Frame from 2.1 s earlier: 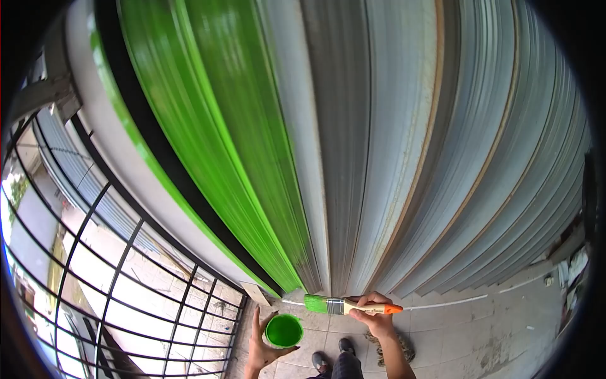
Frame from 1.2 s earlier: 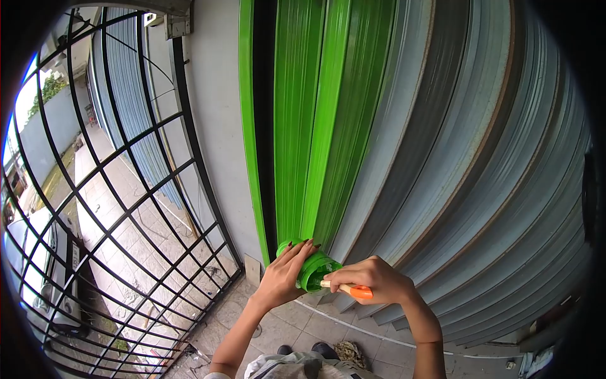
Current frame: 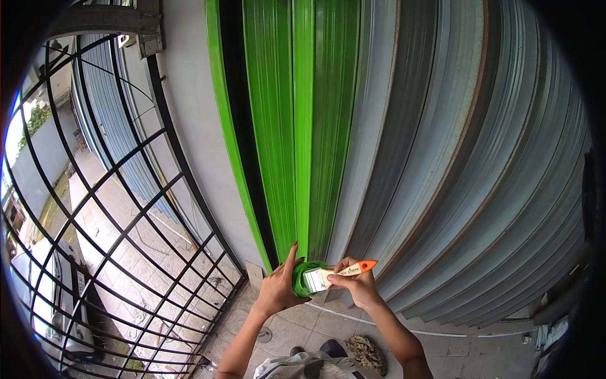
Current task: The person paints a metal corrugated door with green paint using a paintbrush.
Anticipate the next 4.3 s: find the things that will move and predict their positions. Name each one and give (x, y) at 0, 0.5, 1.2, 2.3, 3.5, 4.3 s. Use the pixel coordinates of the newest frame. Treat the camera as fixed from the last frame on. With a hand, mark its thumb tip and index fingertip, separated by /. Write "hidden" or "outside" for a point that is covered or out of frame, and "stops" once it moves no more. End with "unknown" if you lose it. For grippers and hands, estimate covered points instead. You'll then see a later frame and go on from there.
paintbrush with orange-tipped wooden handle: (335, 275) (350, 289) (332, 276) (333, 261) stops
plastic cup of green paint: (308, 280) (317, 288) (299, 288) (271, 290) stops
left hand: (309, 300)/(294, 244) (318, 307)/(302, 257) (306, 304)/(286, 265) (272, 302)/(266, 268) (269, 306)/(267, 267) (271, 309)/(269, 270)
right hand: (330, 277)/(336, 273) (352, 289)/(359, 286) (334, 276)/(336, 276) (331, 257)/(333, 260) (330, 265)/(332, 267) (329, 259)/(331, 261)

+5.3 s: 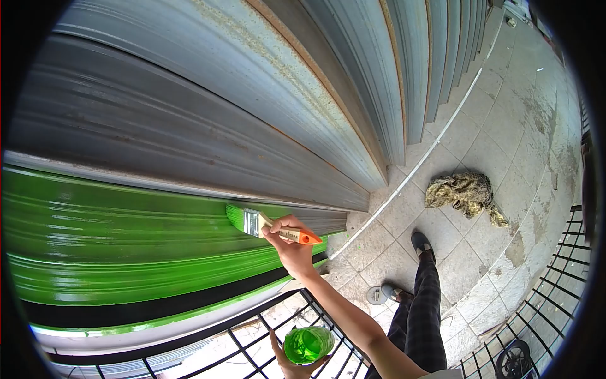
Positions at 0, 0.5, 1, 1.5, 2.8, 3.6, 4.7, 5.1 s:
paintbrush with orange-tipped wooden handle: (270, 227) (315, 221) (324, 222) (239, 221) (317, 221) (314, 228) (335, 224) (363, 245)
plastic cup of green paint: (308, 345) (305, 345) (300, 348) (298, 353) (310, 351) (331, 344) (340, 264) (346, 260)
left hand: (330, 356)/(270, 331) (326, 356)/(271, 332) (321, 358)/(264, 336) (319, 363)/(259, 340) (327, 362)/(278, 340) (344, 351)/(305, 340) (352, 263)/(322, 268) (357, 262)/(328, 260)
right hand: (265, 231)/(271, 230) (309, 220)/(312, 221) (320, 219)/(324, 219) (233, 228)/(240, 228) (311, 221)/(314, 222) (308, 228)/(314, 227) (335, 224)/(340, 223) (364, 247)/(365, 243)

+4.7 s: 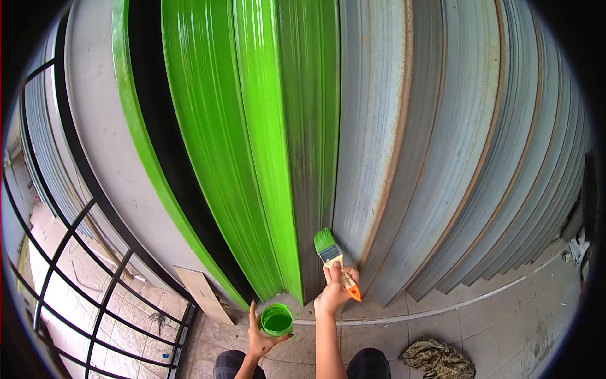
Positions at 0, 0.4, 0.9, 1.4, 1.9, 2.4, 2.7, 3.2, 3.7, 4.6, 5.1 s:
paintbrush with orange-tipped wooden handle: (336, 264) (333, 325) (310, 340) (313, 349) (326, 329) (327, 327) (351, 286) (357, 234) (344, 252) (358, 211) (351, 232)
plastic cup of green paint: (276, 320) (287, 324) (290, 330) (294, 334) (292, 329) (297, 326) (285, 315) (277, 313) stops
left hand: (290, 335)/(251, 301) (294, 340)/(268, 301) (294, 341)/(289, 310) (293, 344)/(296, 314) (299, 342)/(279, 306) (303, 340)/(274, 304) (296, 330)/(254, 299) (289, 326)/(244, 297) (287, 324)/(241, 296) (289, 323)/(244, 295) (289, 324)/(246, 296)
right hand: (336, 264)/(343, 270) (332, 328)/(338, 324) (307, 342)/(309, 336) (309, 351)/(305, 346) (323, 328)/(329, 324) (330, 326)/(337, 323) (355, 288)/(359, 283) (359, 234)/(365, 234) (340, 246)/(347, 247) (358, 212)/(367, 214) (349, 228)/(357, 230)

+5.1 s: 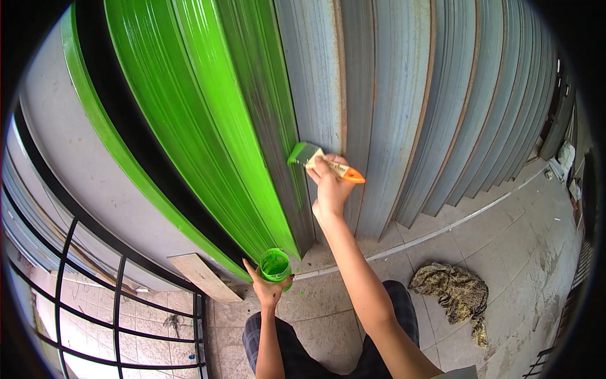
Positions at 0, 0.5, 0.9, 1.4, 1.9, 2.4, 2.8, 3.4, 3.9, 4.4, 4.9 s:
paintbrush with orange-tipped wooden handle: (322, 161) (327, 216) (321, 138) (323, 155) (327, 222) (324, 203) (328, 187) (326, 243) (311, 267) (304, 273) (309, 279)
plastic cup of green paint: (275, 265) (273, 266) (275, 265) (275, 267) (274, 267) (276, 268) (275, 271) (286, 270) (292, 272) stops
left hand: (291, 276)/(242, 261) (290, 277)/(240, 261) (292, 276)/(242, 261) (291, 277)/(241, 261) (291, 277)/(241, 260) (292, 278)/(242, 260) (292, 281)/(243, 263) (298, 283)/(251, 257) (303, 284)/(262, 254) (304, 287)/(271, 255) (306, 286)/(274, 257)
right hand: (319, 158)/(326, 158) (323, 209)/(331, 208) (319, 135)/(328, 133) (317, 151)/(324, 150) (323, 213)/(328, 212) (322, 201)/(329, 201) (326, 188)/(333, 188) (323, 248)/(323, 240) (311, 273)/(308, 268) (307, 278)/(301, 277) (310, 280)/(305, 282)

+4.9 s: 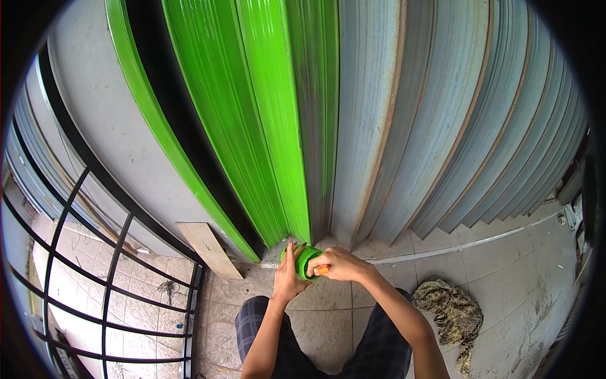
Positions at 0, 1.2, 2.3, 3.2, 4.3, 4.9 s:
paintbrush with orange-tipped wooden handle: (320, 270) (359, 248) (341, 249) (338, 247) (344, 248) (341, 236)
plastic cup of green paint: (304, 262) (289, 255) (289, 262) (292, 263) stops
left hand: (314, 277)/(289, 241) (300, 269)/(255, 243) (303, 276)/(256, 248) (307, 277)/(259, 249) (308, 280)/(264, 248) (309, 279)/(265, 248)
right hand: (320, 271)/(315, 273) (360, 247)/(363, 243) (339, 247)/(344, 244) (336, 245)/(339, 241) (343, 246)/(344, 243) (342, 238)/(345, 239)

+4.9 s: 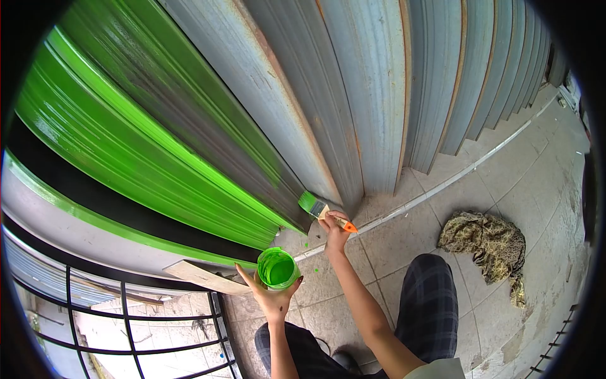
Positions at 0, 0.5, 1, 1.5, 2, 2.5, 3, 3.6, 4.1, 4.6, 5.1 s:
paintbrush with orange-tipped wooden handle: (326, 212) (327, 209) (325, 213) (336, 223) (327, 217) (313, 183) (315, 198) (296, 276) (313, 282) (306, 249) (316, 215)
plastic cup of green paint: (276, 269) (277, 270) (277, 271) (278, 273) (280, 270) (278, 269) (278, 269) (287, 266) (291, 269) (289, 268) (272, 262)
left hand: (299, 280)/(236, 266) (302, 283)/(238, 265) (300, 284)/(236, 266) (301, 282)/(234, 268) (302, 283)/(240, 265) (298, 280)/(234, 266) (301, 280)/(236, 264) (301, 277)/(245, 255) (310, 281)/(265, 253) (307, 279)/(246, 255) (293, 271)/(230, 263)
right hand: (328, 214)/(331, 213) (326, 211)/(330, 211) (321, 211)/(324, 211) (332, 223)/(336, 223) (327, 219)/(331, 219) (312, 186)/(321, 188) (309, 200)/(316, 199) (299, 279)/(297, 280) (317, 283)/(313, 285) (302, 257)/(306, 252) (321, 211)/(321, 204)

